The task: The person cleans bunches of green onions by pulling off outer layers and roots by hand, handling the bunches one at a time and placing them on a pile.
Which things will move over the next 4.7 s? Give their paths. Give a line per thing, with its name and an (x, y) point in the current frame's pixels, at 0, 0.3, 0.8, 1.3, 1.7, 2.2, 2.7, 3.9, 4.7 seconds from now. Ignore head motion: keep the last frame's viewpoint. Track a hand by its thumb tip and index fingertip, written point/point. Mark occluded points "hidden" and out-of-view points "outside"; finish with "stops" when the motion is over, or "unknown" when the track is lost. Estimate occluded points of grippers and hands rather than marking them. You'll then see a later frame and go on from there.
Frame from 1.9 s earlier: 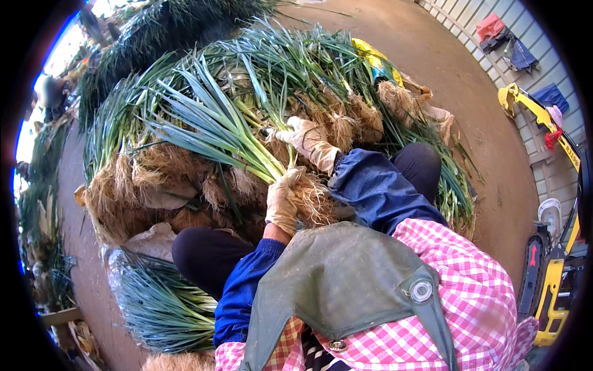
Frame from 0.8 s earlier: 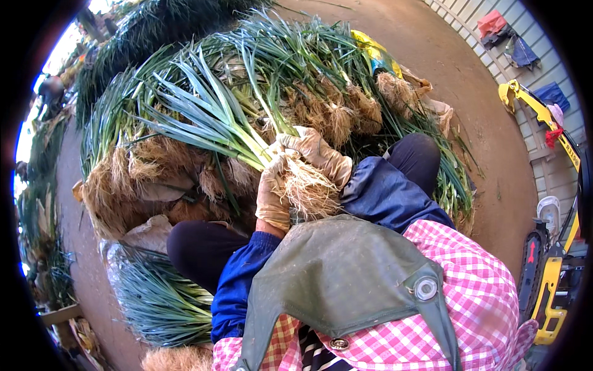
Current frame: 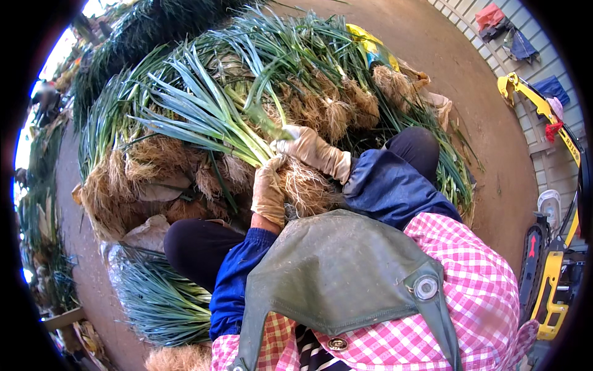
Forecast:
bunch of green onions: (248, 144) (247, 144) (253, 142) (252, 145) (245, 141) (241, 143) (230, 141) (244, 143) (240, 140)
single green onion with roots: hidden hidden hidden hidden hidden hidden (300, 47) (275, 117) (262, 126)
green onion outer leaf: (262, 119) (331, 91) hidden hidden hidden hidden hidden hidden hidden
left hand: (280, 157)/(282, 152) (277, 157)/(284, 148) (284, 152)/(288, 145) (282, 156)/(286, 153) (263, 153)/(279, 145) (270, 152)/(278, 144) (264, 148)/(270, 138) (278, 152)/(282, 148) (273, 156)/(280, 142)
right hand: (276, 145)/(272, 139) (363, 122)/(347, 118) (364, 105)/(360, 112) (284, 144)/(286, 148) (281, 168)/(280, 160) (322, 134)/(324, 123) (331, 58)/(320, 61) (270, 140)/(275, 147) (262, 118)/(257, 134)

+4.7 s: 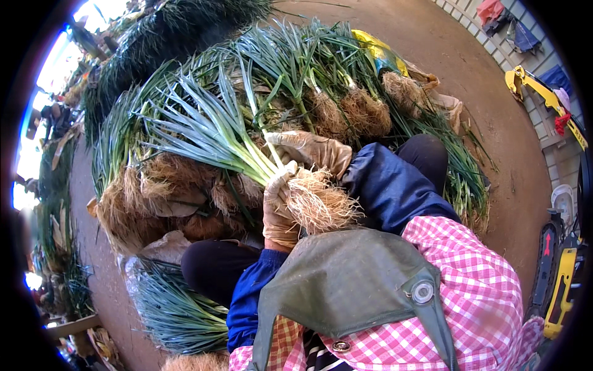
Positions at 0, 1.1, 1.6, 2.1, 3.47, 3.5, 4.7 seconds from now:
bunch of green onions: (250, 161) (255, 170) (245, 164) (250, 167) (238, 177) (252, 158) (78, 163)
single green onion with roots: (271, 147) (283, 152) (271, 139) (278, 142) (255, 161) (273, 144) hidden
left hand: (284, 176)/(289, 161) (290, 178)/(296, 170) (285, 182)/(294, 174) (293, 180)/(301, 175) (291, 174)/(300, 171) (288, 176)/(297, 172) (154, 201)/(163, 184)
right hand: (270, 138)/(266, 154) (295, 200)/(303, 203) (276, 161)/(279, 170) (282, 167)/(283, 170) (265, 100)/(269, 99) (266, 93)/(269, 94) (315, 111)/(321, 93)

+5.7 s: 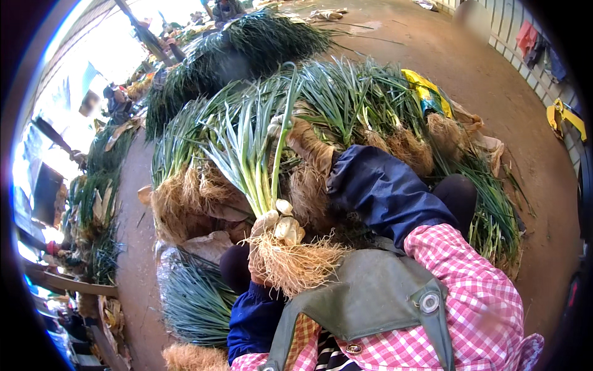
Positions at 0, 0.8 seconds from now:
left hand: (242, 207)/(253, 197) (283, 210)/(296, 203)
right hand: (274, 125)/(274, 120) (436, 151)/(440, 150)

